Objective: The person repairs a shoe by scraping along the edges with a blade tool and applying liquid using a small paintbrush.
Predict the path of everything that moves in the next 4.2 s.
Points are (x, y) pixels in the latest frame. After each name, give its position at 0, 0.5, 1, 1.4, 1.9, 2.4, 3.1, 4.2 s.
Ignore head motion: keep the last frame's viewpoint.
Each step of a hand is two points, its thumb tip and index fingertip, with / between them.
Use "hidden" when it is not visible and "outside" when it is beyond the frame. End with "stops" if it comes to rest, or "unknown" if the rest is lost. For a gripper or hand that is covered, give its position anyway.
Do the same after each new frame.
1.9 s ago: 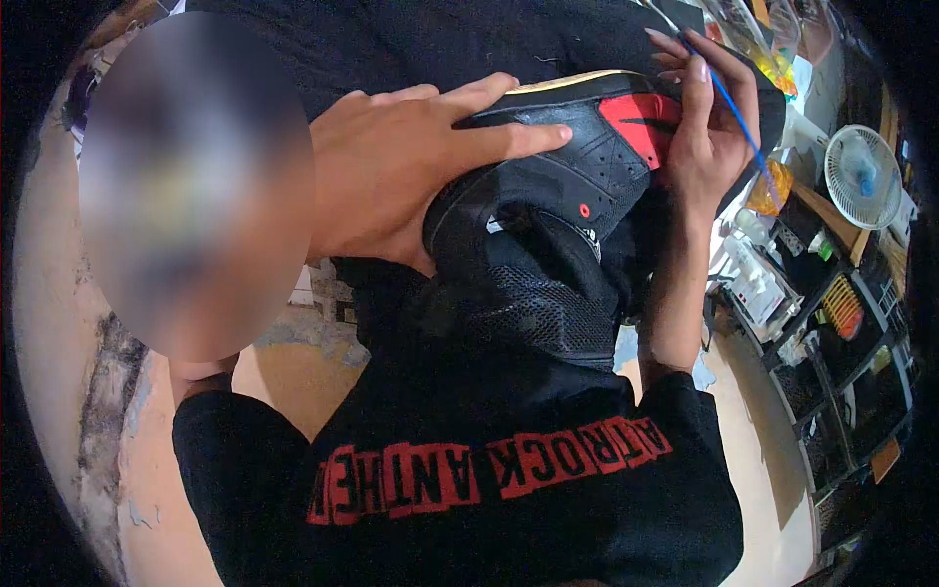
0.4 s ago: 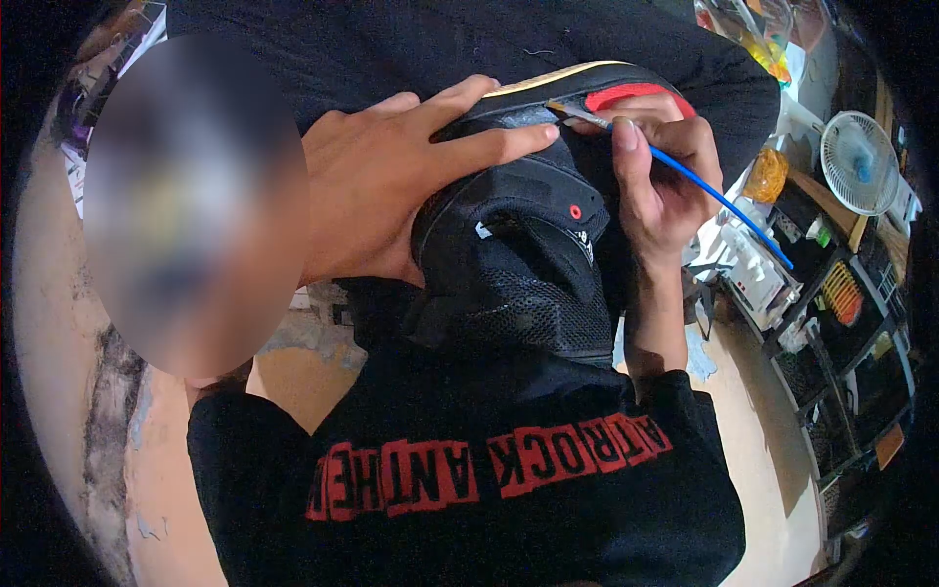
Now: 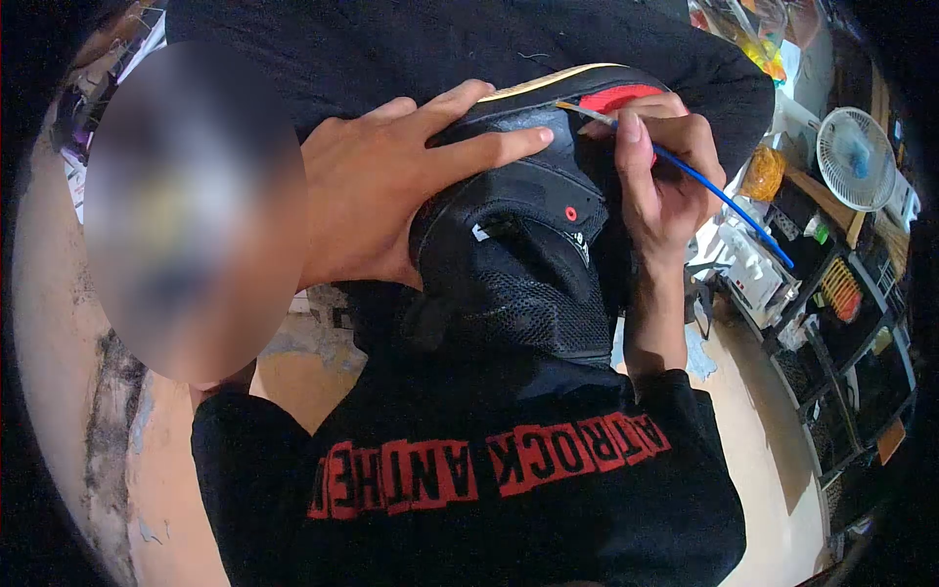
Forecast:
black and red sneaker: (531, 166) (531, 166) (533, 167) (536, 168) (538, 168) (554, 171) (549, 159) (542, 149)
small blue paintbrush: (681, 164) (685, 183) (695, 164) (694, 155) (709, 129) (730, 82) (757, 135) (707, 87)
left hand: (438, 222)/(542, 142) (446, 229)/(543, 141) (455, 238)/(544, 144) (459, 238)/(544, 144) (451, 246)/(546, 146) (433, 312)/(546, 141) (580, 138)/(553, 99) (565, 53)/(496, 83)
right hand: (610, 118)/(621, 123) (604, 142)/(626, 132) (616, 132)/(629, 124) (614, 124)/(627, 119) (639, 98)/(641, 103) (699, 53)/(689, 55) (726, 96)/(715, 98) (678, 65)/(658, 59)

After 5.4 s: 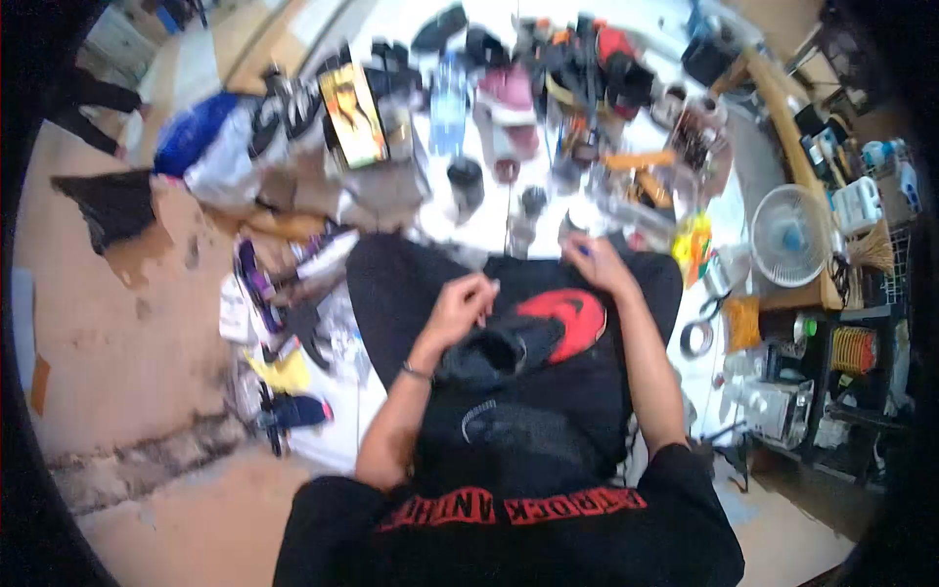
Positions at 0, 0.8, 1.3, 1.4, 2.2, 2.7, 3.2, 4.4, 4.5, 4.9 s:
small blue paintbrush: (585, 249) hidden hidden hidden hidden (596, 263) (606, 265) (594, 271) (593, 271) (622, 280)
left hand: (494, 286)/(487, 306) (482, 294)/(485, 316) (484, 295)/(494, 309) (489, 293)/(499, 303) (482, 294)/(488, 299) (493, 301)/(498, 303) (496, 311)/(483, 311) (490, 293)/(486, 312) (490, 294)/(490, 310) (491, 297)/(493, 287)
right hand: (565, 250)/(567, 251) (581, 254)/(581, 248) (577, 243)/(578, 264) (576, 240)/(578, 263) (567, 266)/(565, 276) (577, 249)/(579, 273) (578, 255)/(571, 263) (567, 259)/(571, 276) (567, 259)/(570, 274) (613, 247)/(571, 278)

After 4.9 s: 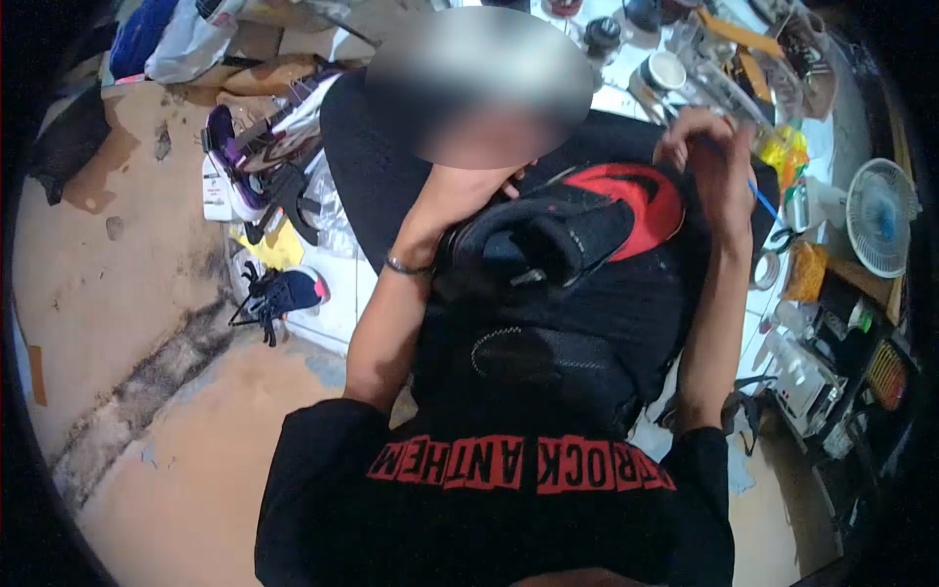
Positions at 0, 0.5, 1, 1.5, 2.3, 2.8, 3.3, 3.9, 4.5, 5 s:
small blue paintbrush: (745, 176) (687, 148) (688, 155) (685, 157) (671, 150) (672, 147) (664, 144) (667, 152) hidden hidden
left hand: (537, 148)/(542, 134) (538, 94)/(542, 73) (149, 102)/(180, 40) (238, 68)/(290, 45) (278, 34)/(302, 38) (252, 56)/(282, 83) (269, 46)/(299, 65) (281, 26)/(303, 35) (331, 23)/(338, 29) (339, 17)/(347, 23)
right hand: (742, 122)/(667, 145) (643, 135)/(651, 135) (657, 137)/(672, 137) (642, 146)/(652, 143) (635, 140)/(649, 141) (639, 141)/(650, 141) (632, 135)/(646, 139) (640, 131)/(656, 134) (711, 162)/(719, 155) unknown

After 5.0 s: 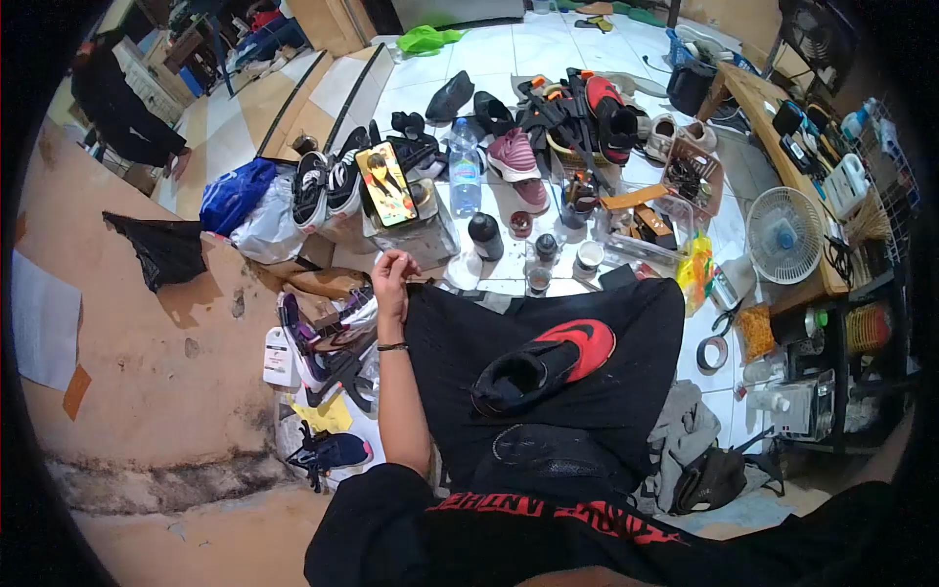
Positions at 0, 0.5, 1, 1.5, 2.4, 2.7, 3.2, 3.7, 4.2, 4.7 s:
black and red sneaker: (543, 367) (543, 367) (548, 374) (532, 332) (548, 336) (557, 402) (568, 405) (553, 399) stops
small blue paintbrush: hidden hidden (649, 295) (644, 302) (645, 332) (635, 343) (607, 355) (608, 353) (614, 354) (612, 359)
left hand: (402, 255)/(406, 259) (411, 259)/(414, 272) (544, 357)/(545, 332) (536, 316)/(527, 278) (463, 351)/(482, 321) (455, 399)/(478, 361) (535, 407)/(528, 379) (529, 405)/(531, 374) (521, 405)/(522, 379) (562, 396)/(555, 367)
right hand: (802, 165)/(806, 163) (765, 170)/(762, 170) (635, 264)/(620, 289) (621, 281)/(609, 290) (618, 317)/(610, 308) (613, 328)/(599, 325) (588, 338)/(581, 343) (594, 333)/(583, 341) (591, 343)/(585, 345) (591, 332)/(580, 342)

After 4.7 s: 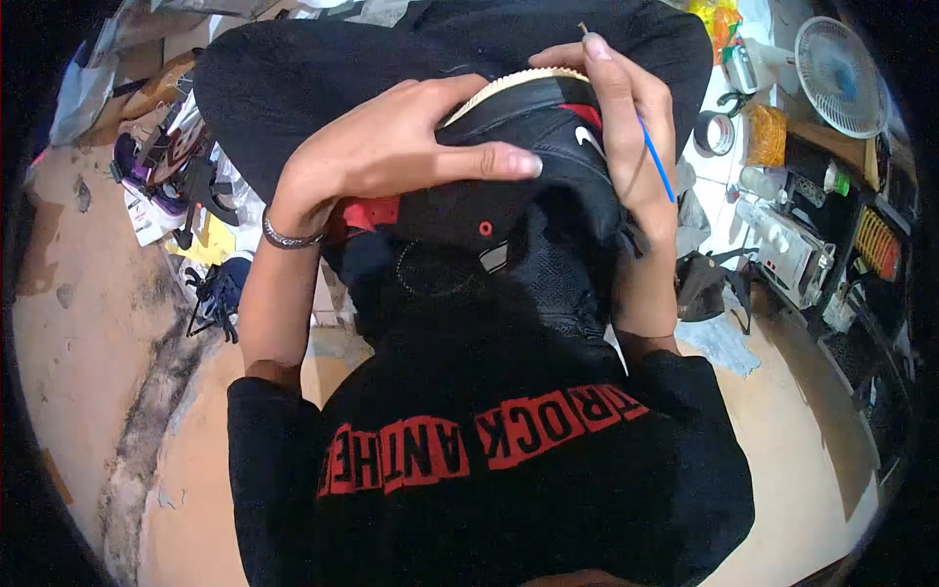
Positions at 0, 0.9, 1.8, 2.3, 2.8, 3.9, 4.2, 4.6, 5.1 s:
black and red sneaker: (499, 173) (543, 237) (552, 277) (545, 295) (456, 266) (406, 187) (420, 212) (426, 215) (421, 195)
small blue paintbrush: (641, 125) (785, 169) (788, 125) (787, 134) (760, 81) outside stops
blade tool with brown handle: hidden hidden hidden hidden hidden outside (654, 210) (635, 225) (618, 159)
left hand: (510, 178)/(491, 111) (578, 284)/(557, 166) (510, 349)/(583, 140) (505, 370)/(554, 167) (461, 197)/(487, 102) (438, 195)/(423, 35) (479, 229)/(451, 55) (490, 234)/(451, 57) (469, 206)/(433, 52)
right hand: (586, 49)/(551, 67) (800, 374)/(677, 247) (888, 311)/(758, 226) (874, 355)/(741, 286) (772, 118)/(614, 67) outside (626, 220)/(673, 156) (568, 216)/(631, 161) (597, 169)/(637, 96)

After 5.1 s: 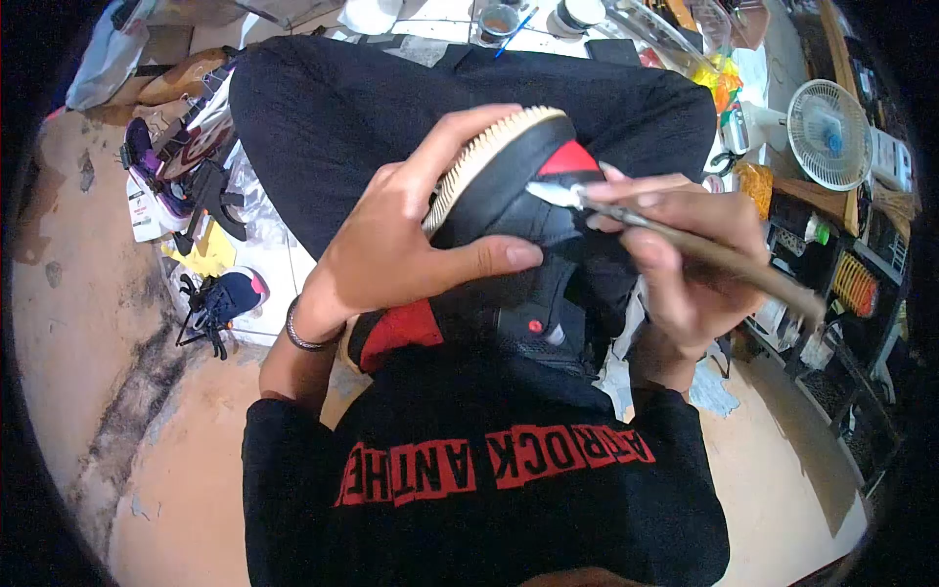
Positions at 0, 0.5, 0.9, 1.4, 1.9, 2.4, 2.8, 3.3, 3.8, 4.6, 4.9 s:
black and red sneaker: (491, 242) (448, 158) (451, 92) (437, 108) (427, 213) (463, 265) (469, 269) (465, 261) stops
blade tool with brown handle: (675, 238) outside (516, 14) outside outside (626, 245) (619, 239) (605, 189) (601, 194) (597, 208) (604, 204)
left hand: (532, 257)/(516, 114) (449, 87)/(464, 74) (453, 60)/(482, 64) (444, 50)/(478, 68) (454, 208)/(460, 94) (508, 277)/(488, 142) (519, 274)/(494, 144) (504, 264)/(480, 139) (503, 271)/(478, 143) (507, 264)/(482, 145) (508, 264)/(485, 146)
right hand: (664, 245)/(690, 193) outside (501, 18)/(515, 11) outside outside (586, 240)/(603, 216) (558, 237)/(576, 217) (532, 189)/(546, 178) (550, 188)/(559, 183) (540, 199)/(550, 192) (561, 196)/(570, 191)

